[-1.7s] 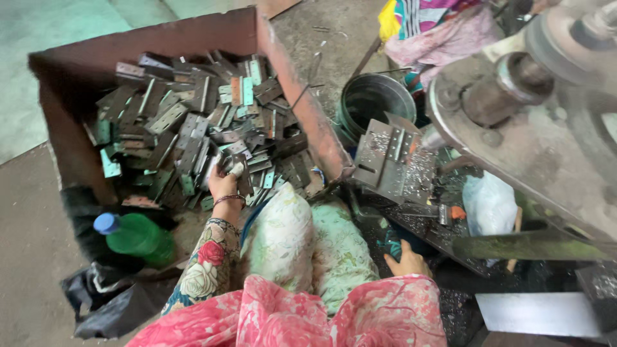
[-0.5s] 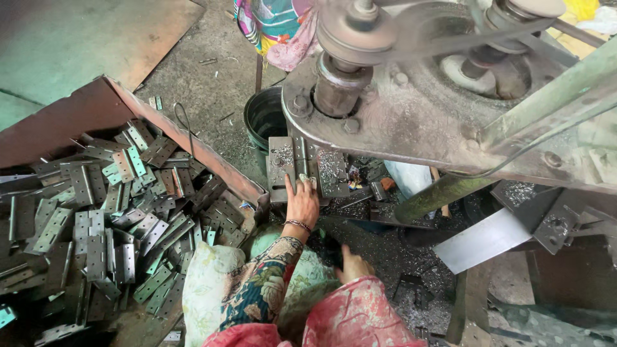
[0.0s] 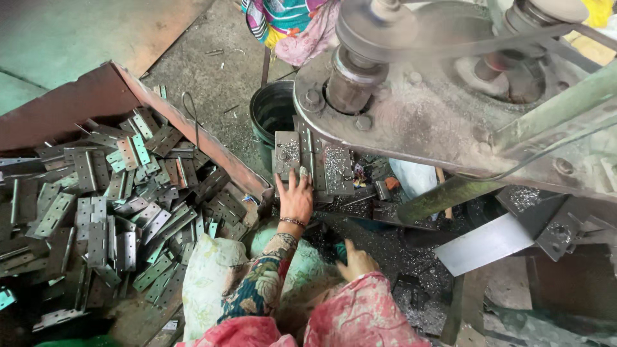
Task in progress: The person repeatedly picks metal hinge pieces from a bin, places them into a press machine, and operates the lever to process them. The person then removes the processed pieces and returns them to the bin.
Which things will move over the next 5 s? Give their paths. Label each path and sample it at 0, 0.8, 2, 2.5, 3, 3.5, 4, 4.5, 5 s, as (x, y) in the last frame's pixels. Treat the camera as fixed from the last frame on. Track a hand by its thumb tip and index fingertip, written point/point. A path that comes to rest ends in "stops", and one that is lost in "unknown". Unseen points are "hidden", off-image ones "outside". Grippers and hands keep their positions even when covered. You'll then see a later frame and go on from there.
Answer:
dark metal hinge: (311, 154) (312, 148) (308, 151) (308, 159) (311, 191) (338, 202) (308, 194) (311, 186) (309, 175)
press lever with teal cloth grip: (338, 252) (333, 259) (328, 261) (334, 255) (334, 254) (332, 251) (332, 251) (332, 251) (328, 259)
left hand: (307, 194)/(308, 179) (309, 185)/(311, 174) (308, 175)/(305, 167) (307, 188)/(305, 182) (304, 214)/(304, 199) (320, 205)/(322, 195) (305, 204)/(303, 186) (316, 207)/(307, 197) (311, 198)/(306, 189)
right hand: (339, 267)/(349, 243) (333, 272)/(348, 254) (333, 275)/(343, 258) (337, 267)/(347, 249) (333, 261)/(345, 243) (342, 212)/(347, 193) (321, 203)/(315, 182) (330, 251)/(337, 223) (333, 272)/(343, 249)

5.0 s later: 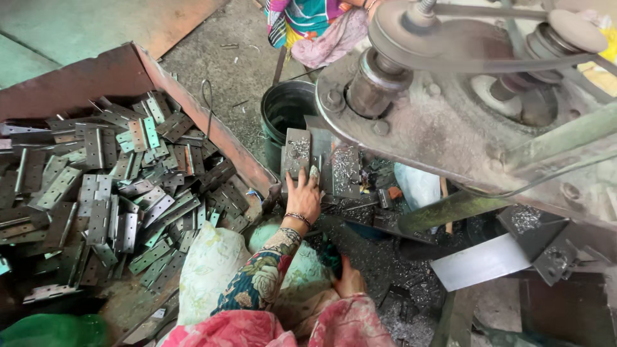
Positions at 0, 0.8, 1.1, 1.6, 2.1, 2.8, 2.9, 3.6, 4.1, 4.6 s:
dark metal hinge: (320, 175) (324, 168) (325, 169) (323, 159) (322, 152) stops
press lever with teal cloth grip: (330, 259) (341, 255) (331, 264) (331, 261) (336, 261) (342, 247) (344, 250) (344, 258) (340, 256) (336, 254)
left hand: (319, 197)/(315, 189) (320, 187)/(318, 179) (321, 186)/(319, 174) (321, 176)/(318, 165) (321, 180)/(316, 174) (257, 196)/(255, 181) (216, 221)/(213, 202) (206, 231)/(190, 222) (194, 231)/(179, 228) (189, 236)/(173, 232)
right hand: (331, 274)/(342, 253) (339, 269)/(350, 250) (330, 278)/(345, 259) (333, 273)/(348, 256) (334, 272)/(347, 256) (350, 256)/(363, 234) (349, 257)/(361, 234) (353, 261)/(366, 238) (350, 260)/(361, 240) (345, 261)/(356, 240)

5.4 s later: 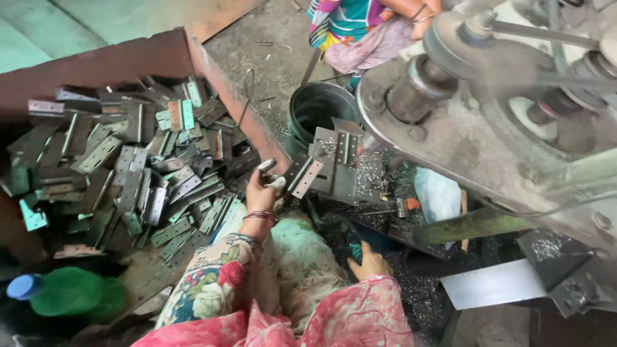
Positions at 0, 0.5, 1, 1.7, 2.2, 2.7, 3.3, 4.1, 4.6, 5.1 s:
dark metal hinge: (303, 176) (346, 178) (348, 152) (348, 150) (349, 150) (346, 149) (345, 154) (348, 196) (363, 205) (362, 205)
press lever with teal cloth grip: (355, 250) (357, 251) (355, 253) (356, 254) (357, 252) (341, 260) (358, 240) (367, 248) stops
left hand: (278, 187)/(273, 164) (338, 202)/(342, 186) (347, 200)/(348, 181) (347, 199)/(347, 182) (347, 196)/(346, 181) (346, 199)/(346, 182) (343, 202)/(342, 188) (342, 208)/(348, 196) stops
right hand: (349, 260)/(365, 242) (348, 261)/(363, 242) (348, 264)/(364, 242) (352, 270)/(366, 247) (356, 267)/(367, 244) (346, 273)/(363, 252) (353, 252)/(366, 232) (360, 217)/(370, 197) (366, 208)/(377, 204) (366, 209)/(376, 206)

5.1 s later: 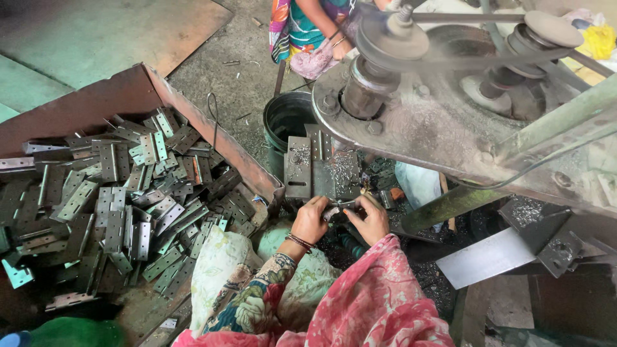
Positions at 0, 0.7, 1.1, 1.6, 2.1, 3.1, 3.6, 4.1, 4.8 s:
dark metal hinge: (342, 206) (324, 187) (322, 173) (327, 170) (322, 163) (322, 167) (322, 199) (346, 201) (322, 185)
press lever with teal cloth grip: (354, 248) (347, 237) (346, 240) (339, 265) (336, 264) (346, 252) (343, 251) hidden hidden
left hand: (322, 215)/(326, 202) (313, 209)/(318, 191) (323, 202)/(319, 195) (323, 190)/(320, 182) (320, 181)/(320, 170) (319, 185)/(317, 176) (316, 221)/(317, 205) (324, 200)/(319, 195) (313, 209)/(314, 195)
right hand: (346, 210)/(355, 205) (339, 245)/(343, 223) (340, 251)/(350, 228) (338, 282)/(352, 262) (334, 278)/(350, 255) (342, 264)/(354, 247) (339, 263)/(350, 241) (358, 212)/(362, 203) (332, 213)/(323, 201)

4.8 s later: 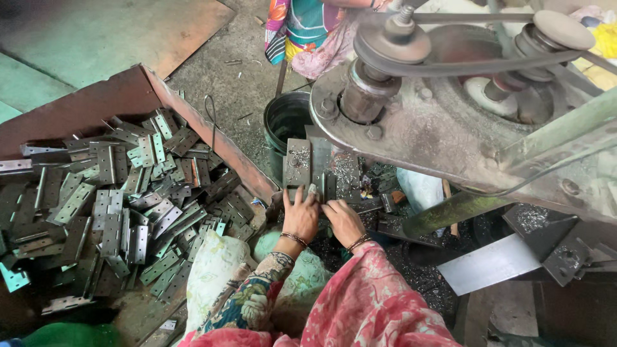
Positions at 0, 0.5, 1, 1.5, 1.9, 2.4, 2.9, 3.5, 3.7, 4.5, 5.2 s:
dark metal hinge: (324, 189) (322, 187) (321, 185) (326, 183) (323, 178) (326, 176) (326, 172) (325, 165) stops
left hand: (314, 213)/(316, 199) (323, 209)/(317, 207) (323, 207)/(319, 205) (324, 203)/(318, 198) (321, 197)/(319, 189) (321, 195)/(318, 188) (322, 193)/(320, 186) (321, 188)/(318, 178) (322, 188)/(320, 175) (296, 194)/(295, 184) (207, 256)/(200, 246)
right hand: (333, 218)/(325, 205) (341, 270)/(345, 240) (340, 278)/(350, 252) (339, 286)/(350, 262) (343, 275)/(354, 255) (345, 274)/(356, 255) (342, 282)/(354, 257) (338, 284)/(352, 262) (347, 272)/(359, 250) (348, 267)/(360, 245) (351, 265)/(360, 241)

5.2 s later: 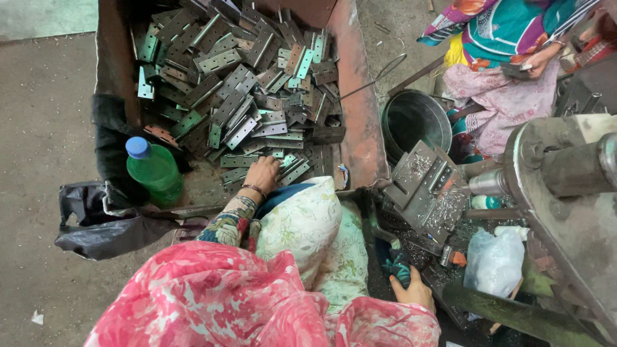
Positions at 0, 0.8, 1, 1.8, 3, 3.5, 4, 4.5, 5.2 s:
dark metal hinge: (273, 170) (272, 170) (271, 173) (275, 174) (416, 207) (422, 211) (421, 210) (423, 208) (422, 214)
press lever with teal cloth grip: (399, 271) (393, 271) (391, 270) (394, 269) (386, 275) (384, 275) (387, 276) (392, 274) (402, 280)
left hand: (279, 176)/(279, 164) (274, 177)/(278, 161) (273, 180)/(274, 163) (270, 185)/(279, 158) (391, 232)/(415, 223) (399, 238)/(420, 234) (399, 239)/(421, 234) (395, 243)/(418, 240) (388, 241)/(413, 233)
right hand: (391, 278)/(411, 265) (383, 278)/(404, 265) (381, 278)/(404, 265) (383, 279)/(405, 267) (376, 282)/(399, 269) (377, 285)/(399, 272) (379, 285)/(401, 272) (383, 283)/(404, 270) (384, 301)/(412, 277)

